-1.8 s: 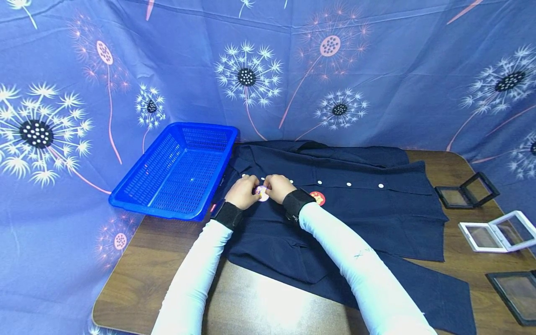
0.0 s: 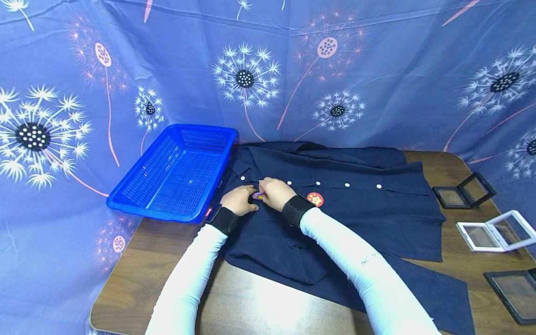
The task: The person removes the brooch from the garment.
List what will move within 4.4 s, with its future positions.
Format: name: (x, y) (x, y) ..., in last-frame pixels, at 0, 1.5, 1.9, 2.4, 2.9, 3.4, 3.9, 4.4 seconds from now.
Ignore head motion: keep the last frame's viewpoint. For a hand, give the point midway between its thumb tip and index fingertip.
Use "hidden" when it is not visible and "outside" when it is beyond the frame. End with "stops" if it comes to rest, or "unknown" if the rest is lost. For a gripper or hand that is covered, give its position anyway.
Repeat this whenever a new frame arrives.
right hand: (268, 196) (267, 207) stops

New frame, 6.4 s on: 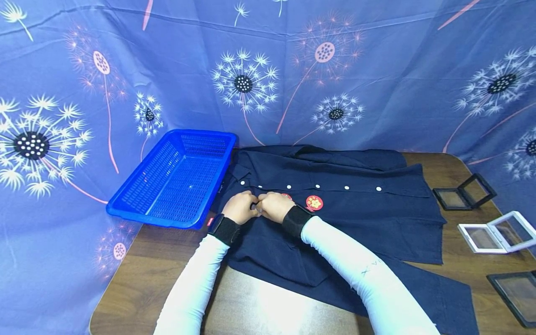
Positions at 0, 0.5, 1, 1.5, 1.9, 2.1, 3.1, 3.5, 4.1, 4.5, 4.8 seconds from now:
left hand: (263, 210) (263, 210) (263, 210) (263, 209) (263, 209) (262, 208) (256, 202) stops
right hand: (265, 214) (266, 214) (267, 213) (268, 213) (268, 212) (268, 211) (265, 204) (265, 203) stops

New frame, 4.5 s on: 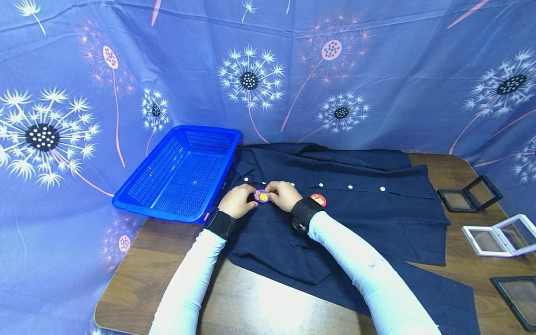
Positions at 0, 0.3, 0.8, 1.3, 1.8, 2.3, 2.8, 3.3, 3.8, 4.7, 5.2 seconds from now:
round purple and yellow brooch: (262, 196) (262, 197) (262, 199) (262, 200) (263, 201) (265, 200) (274, 193) (287, 189) (311, 179) (320, 178) (322, 176)
left hand: (261, 198) (262, 199) (263, 202) (263, 203) (263, 203) (263, 203) (263, 203) (263, 202) (263, 203) (266, 198) (279, 189)
right hand: (271, 196) (272, 197) (272, 199) (273, 200) (273, 200) (276, 199) (285, 192) (299, 188) (324, 178) (333, 178) (336, 177)

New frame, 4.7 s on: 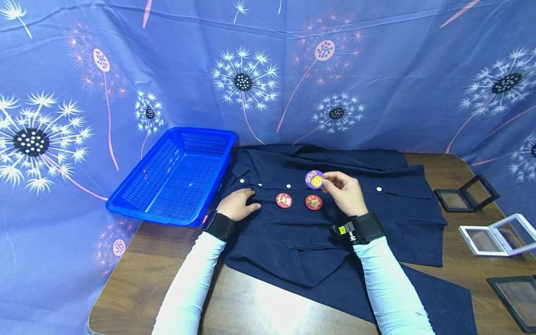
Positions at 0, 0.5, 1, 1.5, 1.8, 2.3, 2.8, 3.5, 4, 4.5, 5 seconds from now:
round purple and yellow brooch: (315, 180) (317, 177) (316, 176) (315, 174) (311, 177) (303, 182) (301, 185) (299, 184) (298, 182) (306, 186) (309, 190)
left hand: (262, 200) (274, 190) (292, 182) (300, 181) (300, 182) (299, 185) (297, 187) (296, 186) (295, 184) (302, 186) (307, 190)
right hand: (328, 179) (331, 178) (331, 177) (330, 179) (325, 181) (318, 186) (314, 189) (312, 190) (316, 186) (319, 179) (317, 187)

